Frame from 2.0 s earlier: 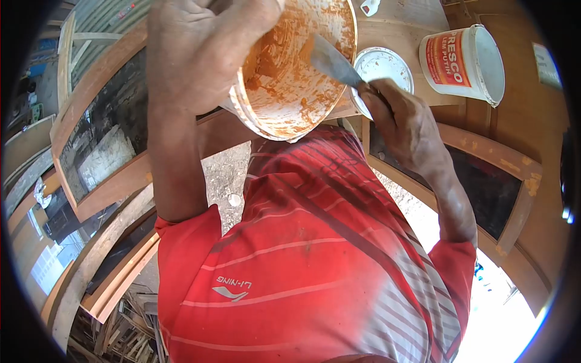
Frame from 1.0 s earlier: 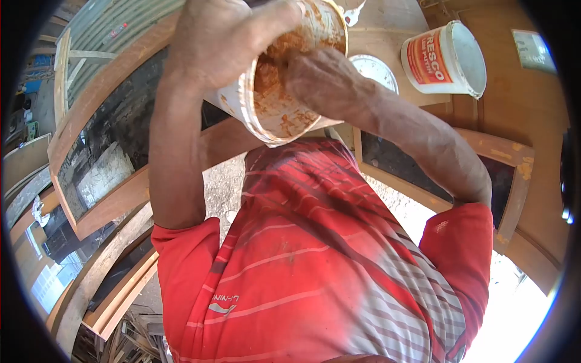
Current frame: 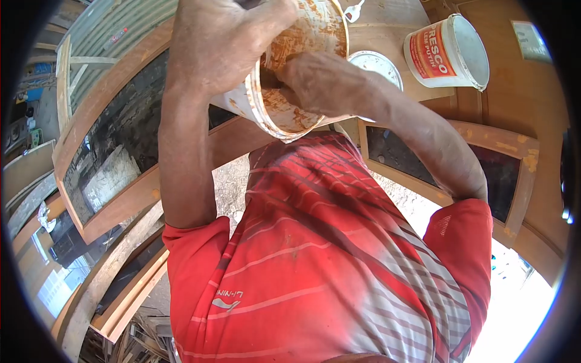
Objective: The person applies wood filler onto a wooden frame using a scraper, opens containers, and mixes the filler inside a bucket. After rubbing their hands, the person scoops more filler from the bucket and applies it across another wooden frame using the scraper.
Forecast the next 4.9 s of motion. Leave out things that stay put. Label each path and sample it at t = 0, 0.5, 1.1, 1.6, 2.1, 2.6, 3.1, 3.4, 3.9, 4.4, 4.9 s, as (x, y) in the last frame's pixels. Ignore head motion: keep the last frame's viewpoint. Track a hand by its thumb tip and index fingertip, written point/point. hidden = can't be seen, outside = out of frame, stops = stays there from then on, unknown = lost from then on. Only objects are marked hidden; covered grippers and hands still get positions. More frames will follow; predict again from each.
white filler bucket with yellow label: (280, 69) (278, 66) (283, 73) (285, 75) (282, 82) (294, 83) (289, 86) (280, 95) (285, 97) (290, 94) (286, 82)
metal scraper with wooden handle: (275, 80) (273, 61) (280, 69) (279, 92) (268, 92) (274, 86) (270, 100) (271, 100) (271, 104) (287, 89) (285, 96)
left hand: outside outside (283, 12)/outside (282, 12)/outside (274, 22)/outside (269, 27)/(286, 2) (264, 34)/(280, 7) (270, 37)/(286, 12) (277, 36)/(294, 14) (272, 34)/(289, 8) (271, 39)/(287, 12)
right hand: (293, 82)/(294, 83) (290, 71)/(293, 71) (294, 89)/(297, 88) (304, 98)/(302, 95) (290, 104)/(293, 99) (290, 104)/(291, 101) (288, 113)/(295, 113) (292, 115)/(294, 109) (286, 112)/(292, 107) (305, 117)/(309, 115) (303, 107)/(310, 113)

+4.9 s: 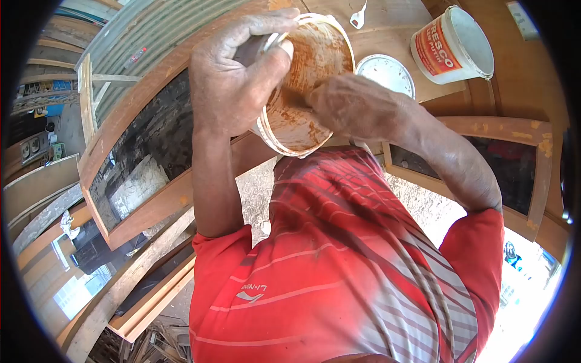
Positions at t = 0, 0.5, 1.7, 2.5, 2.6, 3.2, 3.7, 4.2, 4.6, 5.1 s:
white filler bucket with yellow label: (298, 83) (296, 83) (288, 63) (299, 61) (288, 55) (202, 72) (202, 63) (206, 59) (216, 64) (204, 79)
metal scraper with wooden handle: (301, 100) (309, 99) (310, 30) (305, 73) (293, 71) (298, 140) (262, 134) (310, 151) (244, 104) (345, 78)
left hand: (282, 49)/(292, 24) (272, 39)/(281, 18) outside outside outside (149, 56)/(152, 36) (136, 55)/(132, 50) (146, 54)/(165, 44) (149, 63)/(163, 55) (245, 156)/(250, 134)
right hand: (318, 109)/(325, 114) (325, 104)/(330, 101) (334, 44)/(334, 38) (321, 84)/(322, 80) (321, 85)/(314, 77) (310, 156)/(289, 135) (287, 167)/(268, 137) (326, 166)/(326, 156) (283, 143)/(272, 100) (354, 120)/(365, 90)

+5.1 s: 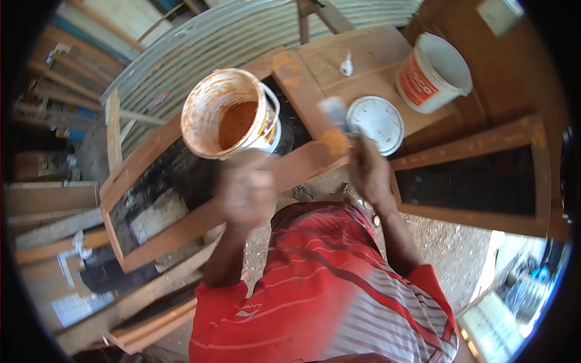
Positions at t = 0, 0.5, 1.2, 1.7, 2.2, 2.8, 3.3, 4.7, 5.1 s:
white filler bucket with yellow label: (232, 116) (232, 116) (232, 116) (232, 116) (232, 116) (232, 116) (232, 116) (246, 110) (243, 107)
metal scraper with wooden handle: (341, 120) (422, 135) (396, 118) (336, 83) (282, 65) (277, 70) (277, 88) (370, 111) (382, 128)
round white bucket lid: (375, 126) (374, 125) (378, 190) (134, 97) (217, 109) (224, 114) (222, 112) (218, 99) (220, 94)
left hand: (261, 176)/(265, 161) (376, 158)/(377, 150) (320, 166)/(319, 150) (109, 129)/(88, 134) (243, 147)/(238, 134) (185, 110)/(182, 100) (191, 106)/(178, 82) (247, 122)/(249, 100) (184, 87)/(193, 86)
right hand: (352, 155)/(358, 128) (417, 156)/(425, 141) (397, 140)/(386, 127) (322, 104)/(311, 97) (251, 90)/(269, 88) (248, 92)/(265, 90) (251, 94)/(267, 95) (378, 119)/(383, 105) (388, 136)/(392, 134)

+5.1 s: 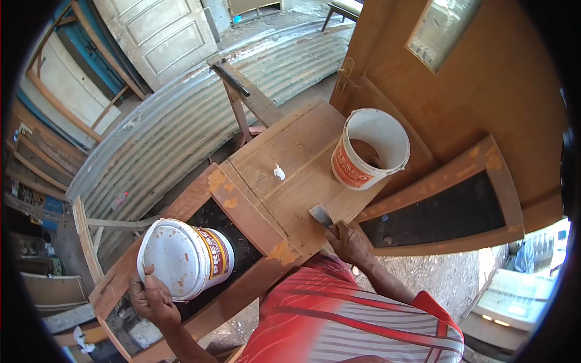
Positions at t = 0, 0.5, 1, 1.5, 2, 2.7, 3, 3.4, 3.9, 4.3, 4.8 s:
white filler bucket with yellow label: (192, 259) (180, 159) (302, 113) (309, 121) stops
metal scraper with wooden handle: (325, 221) (332, 229) (333, 221) (328, 221) (325, 217) (323, 198) stops
round white bucket lid: (170, 260) (152, 150) (301, 92) (320, 103) stops
left hand: (142, 277)/(147, 268) (104, 147)/(116, 130) (287, 62)/(291, 70) (308, 88)/(302, 77) (287, 208)/(267, 189) (274, 300)/(242, 284) (268, 293)/(240, 280) (267, 292)/(240, 282) (259, 291)/(241, 283) (260, 302)/(245, 289) (265, 299)/(247, 288)
right hand: (330, 234)/(334, 230) (333, 241)/(336, 242) (340, 232)/(342, 232) (341, 236)/(341, 228) (337, 234)/(340, 223) (321, 304)/(321, 291) (348, 303)/(348, 290) (372, 311)/(372, 301) (371, 300)/(371, 290) (382, 299)/(383, 291) (362, 298)/(359, 292)

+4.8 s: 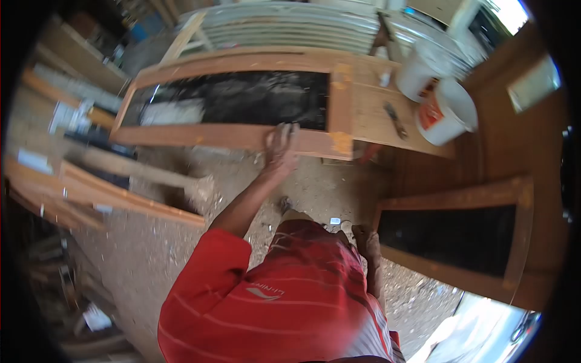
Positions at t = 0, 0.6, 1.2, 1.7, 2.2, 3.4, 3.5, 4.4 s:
left hand: (295, 149)/(295, 125) (258, 179)/(259, 171) (279, 143)/(285, 135) (296, 226)/(303, 228) (288, 224)/(291, 226) (328, 232)/(324, 228) (341, 249)/(337, 243) (371, 344)/(371, 339)
right hand: (352, 232)/(354, 228) (338, 160)/(350, 141) (267, 180)/(286, 156) (261, 256)/(277, 238) (250, 240)/(266, 228) (272, 241)/(297, 226) (286, 255)/(310, 241) (355, 338)/(357, 326)

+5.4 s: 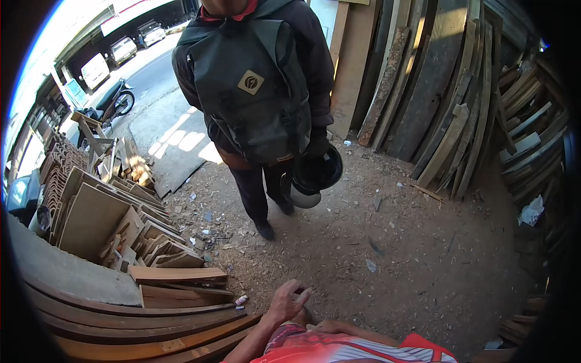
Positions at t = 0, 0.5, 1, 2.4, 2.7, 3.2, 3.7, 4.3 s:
left hand: (310, 291)/(305, 290) (382, 302)/(382, 300) (425, 305)/(434, 290) (399, 340)/(394, 313) (409, 342)/(402, 306) (391, 332)/(406, 293) (364, 335)/(409, 285) (359, 341)/(366, 332)
right hand: (308, 330)/(311, 332) (336, 327)/(335, 325) (420, 304)/(420, 295) (395, 315)/(394, 307) (397, 306)/(394, 298) (423, 293)/(416, 293) (410, 315)/(411, 300) (369, 340)/(364, 330)

